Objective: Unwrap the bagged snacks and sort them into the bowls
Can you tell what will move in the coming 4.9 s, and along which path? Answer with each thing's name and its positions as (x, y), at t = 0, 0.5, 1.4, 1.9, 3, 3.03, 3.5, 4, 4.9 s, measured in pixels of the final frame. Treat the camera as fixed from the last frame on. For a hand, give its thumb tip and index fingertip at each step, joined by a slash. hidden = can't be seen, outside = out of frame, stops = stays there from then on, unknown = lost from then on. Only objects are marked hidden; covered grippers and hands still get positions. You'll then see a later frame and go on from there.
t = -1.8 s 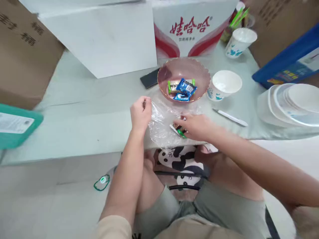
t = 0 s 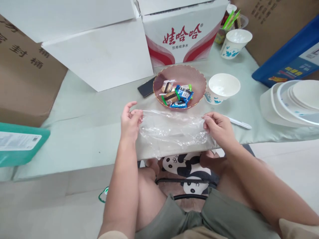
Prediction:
clear plastic wrap: (173, 131) (180, 125) (183, 131) (186, 135) (179, 124) (180, 124) (182, 125) (182, 127) (199, 128)
left hand: (142, 109)/(139, 105) (155, 114)/(154, 114) (149, 117)/(145, 116) (158, 115)/(154, 116) (155, 112)/(151, 110) (155, 112)/(151, 110) (156, 121)/(154, 117) (156, 116)/(152, 118) (209, 151)/(208, 136)
right hand: (203, 117)/(203, 120) (209, 113)/(206, 114) (216, 115)/(215, 112) (219, 120)/(217, 129) unknown

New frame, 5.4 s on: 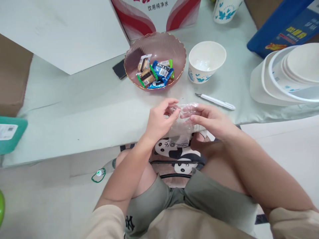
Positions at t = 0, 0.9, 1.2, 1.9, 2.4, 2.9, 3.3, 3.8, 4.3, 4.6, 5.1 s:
clear plastic wrap: (183, 121) (182, 109) (180, 114) (187, 115) (186, 106) (202, 65) hidden hidden hidden hidden hidden
left hand: (180, 110)/(179, 103) (175, 111)/(170, 92) (174, 102)/(171, 107) (180, 103)/(179, 104) (183, 106)/(179, 93) (141, 94)/(149, 104) (132, 93)/(142, 104) (121, 92)/(119, 101) (82, 96)/(91, 103) (68, 104)/(78, 94) (66, 106)/(74, 89)
right hand: (186, 117)/(183, 114) (189, 103)/(191, 108) (188, 100)/(195, 96) (195, 109)/(193, 109) (193, 106)/(192, 101) (208, 63)/(199, 62) (186, 64)/(191, 70) (153, 121)/(163, 129) (101, 123)/(110, 125) (67, 120)/(61, 113) (71, 142)/(52, 123)

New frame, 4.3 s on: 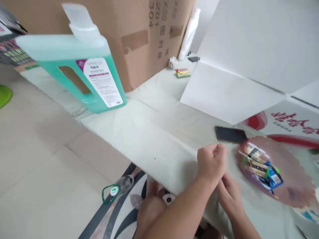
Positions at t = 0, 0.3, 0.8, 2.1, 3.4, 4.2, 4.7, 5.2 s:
clear plastic snack wrapping: (182, 72) (182, 72) (182, 72) (182, 72) (182, 72) (166, 86) (185, 149) (243, 194)
red and yellow snack bars: (182, 73) (182, 73) (182, 73) (182, 73) (182, 73) (166, 86) (186, 149) (244, 196)
left hand: (224, 144)/(227, 154) (199, 133)/(205, 129) (198, 135)/(211, 127) (237, 163)/(252, 168) (169, 125)/(172, 129) (155, 115)/(157, 119) (147, 119)/(151, 123) (227, 159)/(226, 163)
right hand: (213, 172)/(208, 174) (205, 155)/(195, 138) (205, 183)/(205, 153) (239, 198)/(230, 172) (184, 119)/(180, 115) (159, 99)/(158, 95) (187, 175)/(180, 165) (238, 234)/(240, 207)

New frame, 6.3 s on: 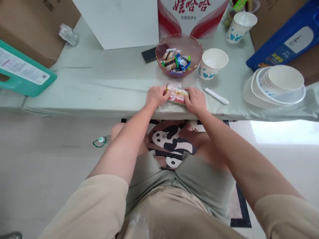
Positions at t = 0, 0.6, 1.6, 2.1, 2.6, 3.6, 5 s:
red and yellow snack bars: (176, 96) (176, 95) (173, 91) (172, 92) (172, 91) (177, 92) (177, 92)
white utility knife: (216, 96) (216, 96) (216, 96) (216, 96) (216, 96) (206, 91) (193, 85)
left hand: (168, 94)/(165, 98) (170, 97)/(163, 99) (170, 96)/(163, 99) (170, 96)/(164, 99) (172, 99)/(163, 99) (167, 100)/(171, 92) (173, 100)/(171, 86)
right hand: (185, 99)/(183, 94) (183, 98)/(182, 95) (180, 99)/(181, 95) (180, 99)/(181, 96) (181, 98)/(182, 96) (204, 94)/(208, 91) (197, 79)/(196, 85)

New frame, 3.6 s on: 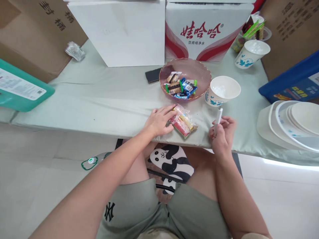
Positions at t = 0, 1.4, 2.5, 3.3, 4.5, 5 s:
clear plastic snack wrapping: (183, 121) (185, 122) (184, 121) (184, 121) (177, 116) (182, 121)
red and yellow snack bars: (183, 122) (185, 123) (184, 122) (184, 122) (179, 118) (185, 122)
white utility knife: (218, 121) (205, 116) (224, 122) (220, 115) (222, 122) (222, 122)
left hand: (171, 125)/(177, 115) (178, 125)/(176, 107) (177, 124)/(174, 108) (175, 126)/(174, 115) (147, 113)/(146, 118) (165, 113)/(164, 110)
right hand: (216, 125)/(221, 121) (210, 111)/(208, 116) (233, 114)/(234, 119) (230, 109)/(232, 113) (207, 120)/(200, 121) (204, 121)/(200, 113)

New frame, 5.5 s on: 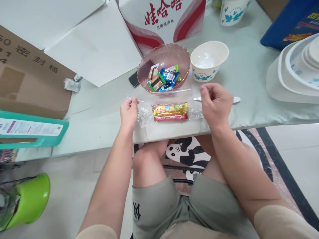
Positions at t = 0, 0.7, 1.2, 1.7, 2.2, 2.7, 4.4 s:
clear plastic snack wrapping: (168, 110) (168, 109) (159, 109) (164, 109) (166, 122) (168, 125) (175, 116)
red and yellow snack bars: (170, 112) (168, 111) (165, 110) (160, 115) (163, 113) (164, 118) (162, 58)
left hand: (135, 98)/(137, 103) (153, 111)/(149, 107) (137, 126)/(136, 127) (158, 116)/(162, 114) (151, 111)/(154, 107) (149, 111)/(157, 113) (150, 113)/(156, 115)
right hand: (206, 87)/(202, 89) (187, 105)/(182, 103) (176, 118)/(174, 120) (163, 117)/(157, 110) (168, 119)/(166, 110) (174, 123)/(168, 114) (160, 51)/(166, 46)

